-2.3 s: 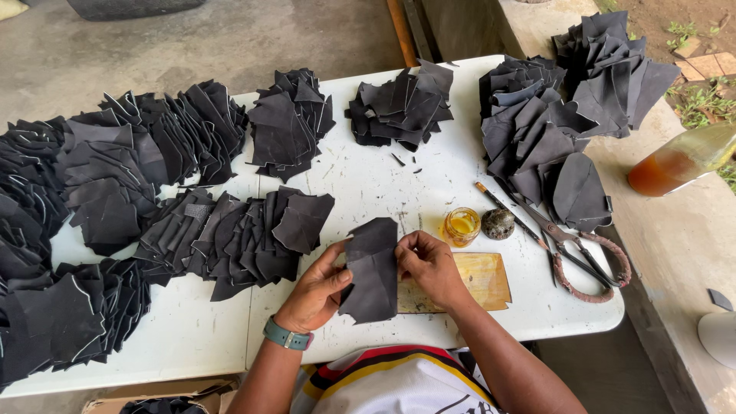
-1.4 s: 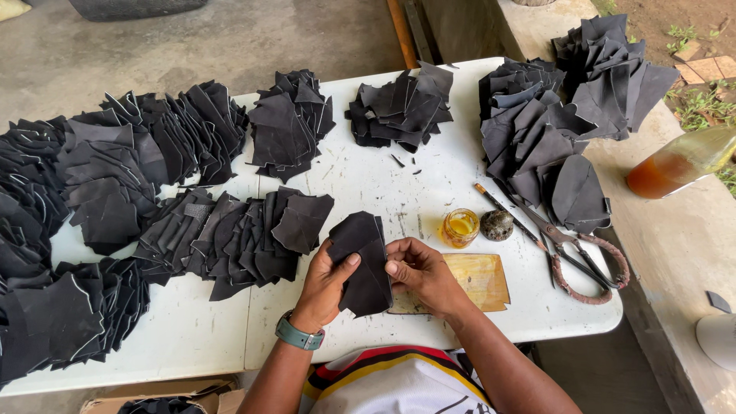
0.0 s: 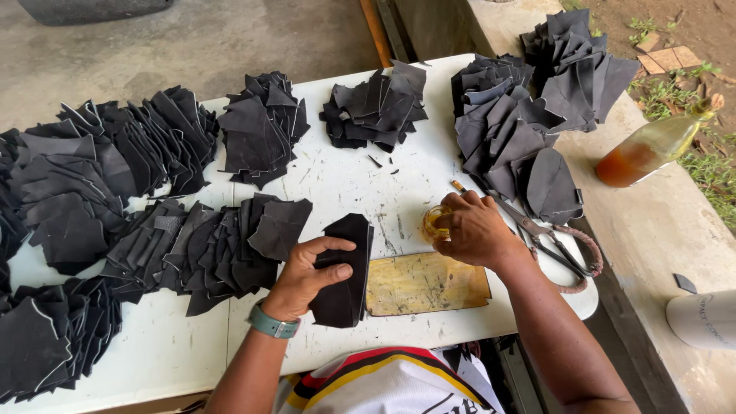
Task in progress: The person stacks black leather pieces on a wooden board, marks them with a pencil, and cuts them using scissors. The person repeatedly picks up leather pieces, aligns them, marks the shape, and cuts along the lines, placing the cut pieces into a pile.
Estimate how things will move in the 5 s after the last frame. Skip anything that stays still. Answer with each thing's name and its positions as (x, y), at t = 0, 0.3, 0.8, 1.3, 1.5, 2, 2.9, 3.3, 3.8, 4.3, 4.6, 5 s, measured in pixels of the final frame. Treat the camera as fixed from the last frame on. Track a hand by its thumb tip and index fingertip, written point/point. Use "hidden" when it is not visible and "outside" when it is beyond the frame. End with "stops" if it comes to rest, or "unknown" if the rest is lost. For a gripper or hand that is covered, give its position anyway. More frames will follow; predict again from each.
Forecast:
bunch of black leather pieces: (343, 270) (350, 269) (374, 287) (364, 284) (360, 290) (340, 289) (367, 284) (365, 286) (365, 286) (363, 287) (368, 271) (356, 275)
left hand: (351, 270)/(354, 250) (350, 268)/(356, 241) (375, 284)/(380, 249) (363, 278)/(368, 246) (357, 284)/(364, 250) (337, 281)/(341, 249) (364, 279)/(367, 245) (363, 278)/(368, 246) (360, 274)/(365, 247) (359, 275)/(364, 247) (362, 271)/(363, 239) (356, 292)/(360, 248)
right hand: (435, 249)/(434, 229) (459, 261)/(453, 234) (443, 286)/(413, 246) (428, 323)/(400, 285) (419, 294)/(400, 251) (443, 251)/(435, 223) (443, 315)/(416, 260) (423, 320)/(393, 274) (419, 313)/(395, 267) (413, 286)/(411, 226) (395, 293)/(415, 221) (410, 307)/(415, 243)

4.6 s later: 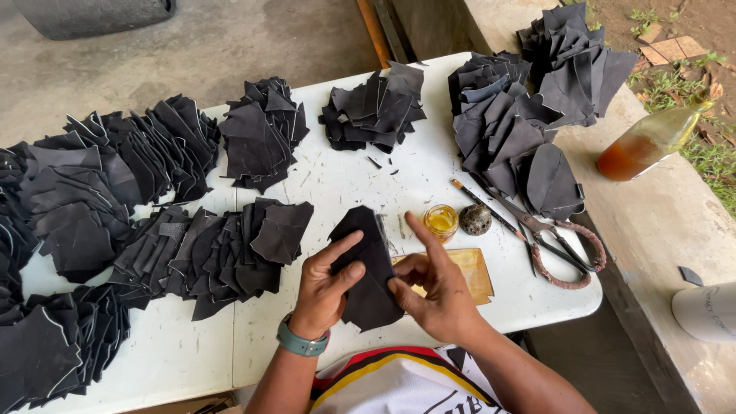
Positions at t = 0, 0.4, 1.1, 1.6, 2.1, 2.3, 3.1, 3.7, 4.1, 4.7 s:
bunch of black leather pieces: (367, 268) (354, 272) (356, 275) (352, 273) (366, 258) (371, 261) (361, 250) (360, 247) (353, 245) (352, 248)
left hand: (361, 268)/(362, 237) (355, 287)/(358, 245) (352, 293)/(359, 255) (351, 290)/(352, 261) (366, 276)/(367, 244) (372, 278)/(372, 248) (361, 269)/(360, 237) (364, 263)/(360, 233) (351, 259)/(346, 230) (355, 262)/(346, 237)
right hand: (392, 288)/(410, 216) (406, 299)/(408, 236) (396, 319)/(383, 284) (433, 245)/(431, 223) (458, 312)/(429, 271) (439, 313)/(410, 264) (411, 325)/(387, 282) (403, 328)/(377, 283) (402, 339)/(385, 290) (393, 318)/(382, 271)

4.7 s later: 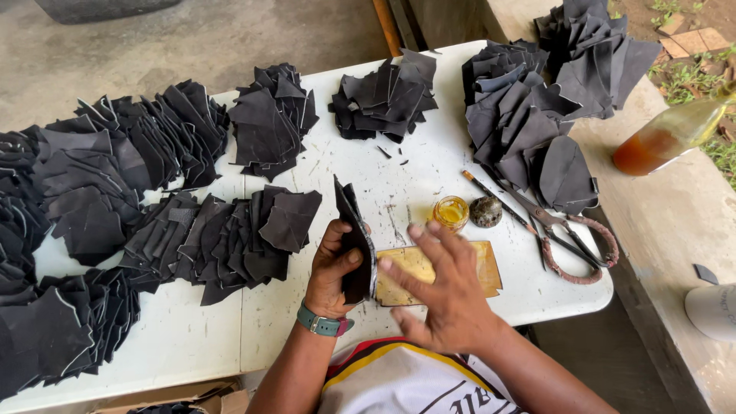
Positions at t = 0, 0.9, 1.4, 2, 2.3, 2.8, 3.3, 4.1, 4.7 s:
bunch of black leather pieces: (357, 240) (357, 247) (366, 260) (375, 283) (379, 288) (347, 223) (328, 235) (313, 240) (304, 228)
left hand: (359, 255)/(350, 230) (357, 259)/(351, 231) (364, 275)/(366, 240) (364, 298)/(378, 253) (367, 305)/(382, 258) (349, 227)/(344, 194) (329, 240)/(324, 207) (315, 244)/(311, 211) (310, 243)/(303, 208)
right hand: (398, 312)/(387, 264) (404, 342)/(386, 301) (397, 316)/(379, 272) (431, 275)/(419, 232) (438, 279)/(426, 232) (443, 223)/(461, 170) (401, 170)/(354, 159) (405, 165)/(378, 139) (485, 150)/(451, 110)

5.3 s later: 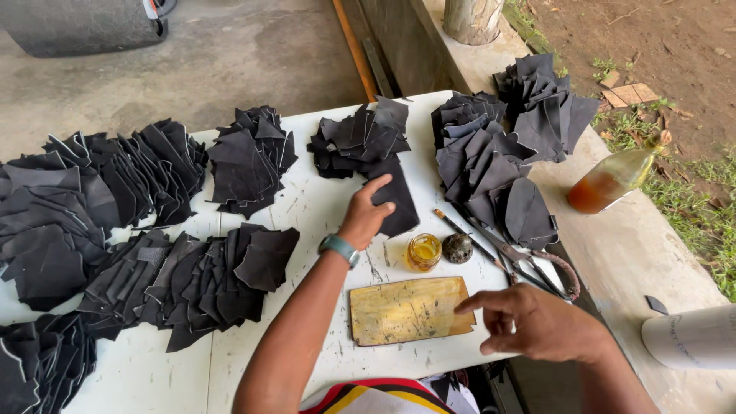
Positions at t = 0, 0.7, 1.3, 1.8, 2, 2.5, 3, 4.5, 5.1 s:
bunch of black leather pieces: (392, 198) (414, 199) stops
bunch of black leather pieces: (268, 258) (268, 258) (245, 238) (272, 237) (280, 235) (274, 238) (250, 238) (324, 255) (325, 253)
left hand: (392, 206)/(389, 177) (296, 234)/(279, 206) (250, 235)/(239, 227) (276, 236)/(262, 214) (271, 227)/(263, 213) (267, 227)/(259, 222) (250, 230)/(235, 224) (325, 261)/(308, 219) (323, 255)/(299, 216)
right hand: (484, 352)/(456, 312) (450, 343)/(428, 310) (386, 314)/(376, 287) (370, 298)/(357, 262) (374, 291)/(368, 253) (315, 244)/(327, 202) (292, 227)/(295, 190) (349, 267)/(351, 212) (354, 284)/(372, 225)

